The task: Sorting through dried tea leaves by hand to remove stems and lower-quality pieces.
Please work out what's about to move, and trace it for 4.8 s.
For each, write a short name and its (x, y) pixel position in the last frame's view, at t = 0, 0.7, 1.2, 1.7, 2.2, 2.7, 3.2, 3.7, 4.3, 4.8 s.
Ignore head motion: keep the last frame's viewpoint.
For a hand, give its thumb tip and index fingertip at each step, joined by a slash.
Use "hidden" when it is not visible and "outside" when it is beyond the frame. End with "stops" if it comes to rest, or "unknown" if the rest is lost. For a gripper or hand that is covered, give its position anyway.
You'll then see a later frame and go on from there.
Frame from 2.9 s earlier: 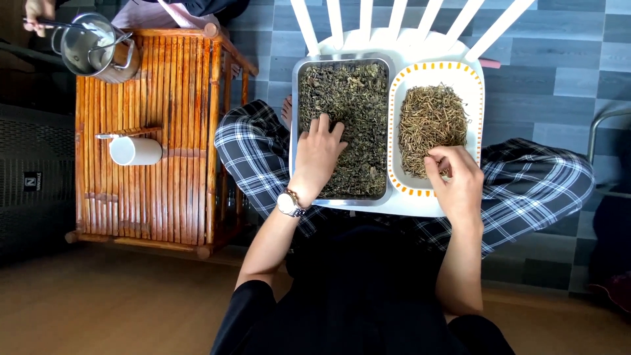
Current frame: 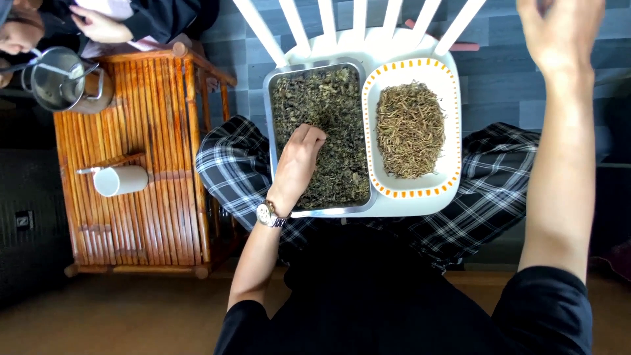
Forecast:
left hand: (321, 139)/(323, 141) (310, 149)/(312, 149) (304, 151)/(307, 149) (314, 144)/(314, 145) (326, 132)/(322, 133) (325, 135)/(318, 135) (326, 132)/(317, 133) (326, 129)/(317, 134) (324, 130)/(319, 134) (327, 133)/(325, 134)

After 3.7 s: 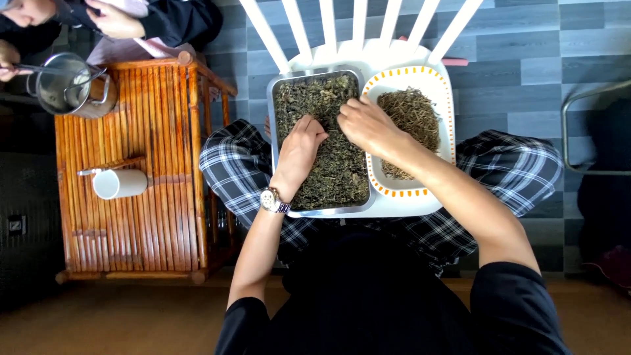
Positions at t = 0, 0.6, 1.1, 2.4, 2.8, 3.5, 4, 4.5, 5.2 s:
left hand: (328, 133)/(319, 138) (326, 133)/(321, 137) (330, 136)/(327, 137) (310, 144)/(316, 140) (318, 145)/(315, 138) (325, 149)/(325, 149) (337, 157)/(333, 155) (358, 156)/(357, 155) (387, 165)/(394, 160)
right hand: (349, 126)/(346, 124) (337, 135)/(335, 135) (334, 137)/(333, 137) (340, 127)/(337, 124) (344, 126)/(339, 125) (353, 153)/(343, 149) (378, 161)/(372, 156) (407, 153)/(406, 150) (410, 152)/(412, 150)

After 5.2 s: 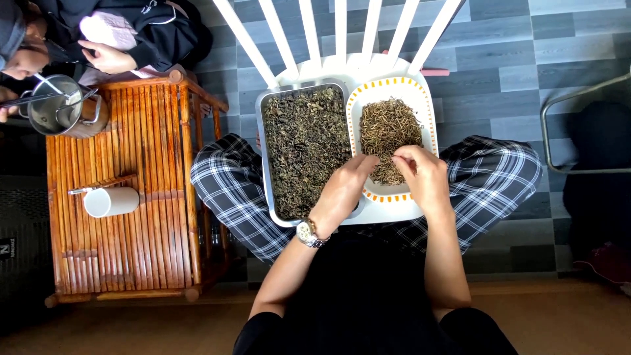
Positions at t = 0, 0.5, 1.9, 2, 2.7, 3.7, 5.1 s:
left hand: (370, 170)/(377, 165) (392, 173)/(392, 174) (309, 139)/(322, 119) (308, 138)/(321, 114) (314, 143)/(312, 140) (321, 171)/(321, 166) (307, 156)/(303, 154)
right hand: (392, 157)/(394, 155) (400, 152)/(399, 151) (385, 163)/(385, 162) (385, 163)/(385, 162) (383, 165)/(382, 163) (329, 170)/(328, 169) (389, 152)/(391, 153)

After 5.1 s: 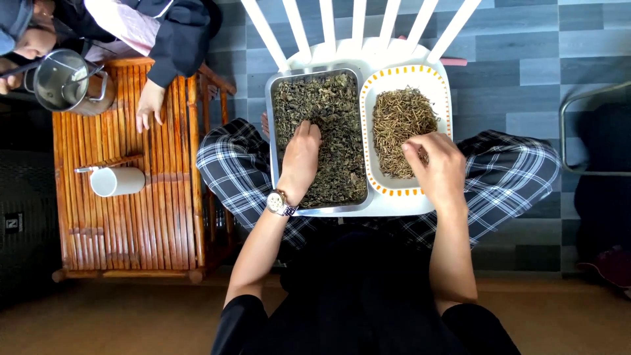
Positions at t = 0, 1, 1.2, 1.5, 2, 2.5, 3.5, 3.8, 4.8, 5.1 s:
left hand: (319, 144)/(315, 142) (318, 148)/(318, 143) (317, 146)/(318, 148) (318, 142)/(320, 145) (369, 152)/(370, 150) (338, 122)/(328, 111) (316, 109)/(318, 105) (312, 109)/(317, 102) (305, 104)/(309, 104) (307, 103)/(309, 103)
right hand: (405, 145)/(408, 145) (359, 169)/(363, 166) (362, 167)/(365, 166) (366, 162)/(368, 159) (364, 151)/(369, 151) (409, 150)/(409, 147) (339, 116)/(339, 108) (334, 115)/(335, 110) (327, 114)/(330, 111) (324, 115)/(325, 114)

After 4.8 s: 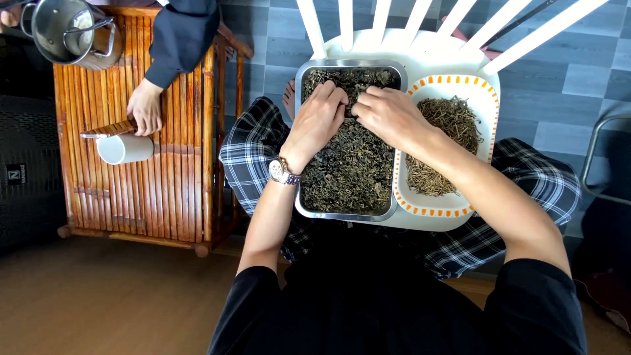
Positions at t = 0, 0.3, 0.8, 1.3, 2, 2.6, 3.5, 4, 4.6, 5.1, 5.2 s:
left hand: (339, 104)/(344, 105) (341, 104)/(344, 105) (347, 103)/(348, 102) (358, 108)/(357, 104) (361, 131)/(362, 124) (357, 115)/(356, 116) (347, 122)/(357, 117) (355, 122)/(362, 122) (383, 131)/(384, 126) (394, 144)/(392, 143) (390, 146)/(390, 144)
right hand: (360, 117)/(363, 113) (357, 117)/(358, 115) (363, 120)/(364, 117) (378, 125)/(373, 122) (424, 134)/(428, 131) (426, 134)/(430, 132) (424, 129)/(428, 126) (422, 134)/(423, 130) (398, 140)/(399, 135) (390, 140)/(393, 142) (392, 141)/(394, 144)

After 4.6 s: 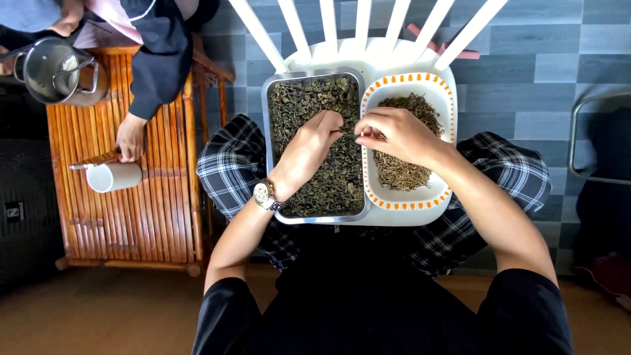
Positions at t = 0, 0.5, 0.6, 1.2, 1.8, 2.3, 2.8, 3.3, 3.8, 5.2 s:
left hand: (341, 132)/(340, 127) (352, 143)/(350, 142) (350, 145)/(349, 143) (319, 146)/(318, 143) (315, 125)/(320, 121) (321, 127)/(323, 128) (347, 136)/(347, 141) (349, 130)/(343, 135) (316, 137)/(315, 130) (346, 117)/(338, 94)
right hand: (359, 139)/(359, 135) (351, 140)/(354, 142) (353, 142)/(355, 144) (392, 132)/(396, 132) (390, 129)/(394, 127) (387, 129)/(393, 128) (367, 133)/(370, 131) (377, 132)/(378, 133) (392, 117)/(406, 120) (383, 113)/(390, 114)

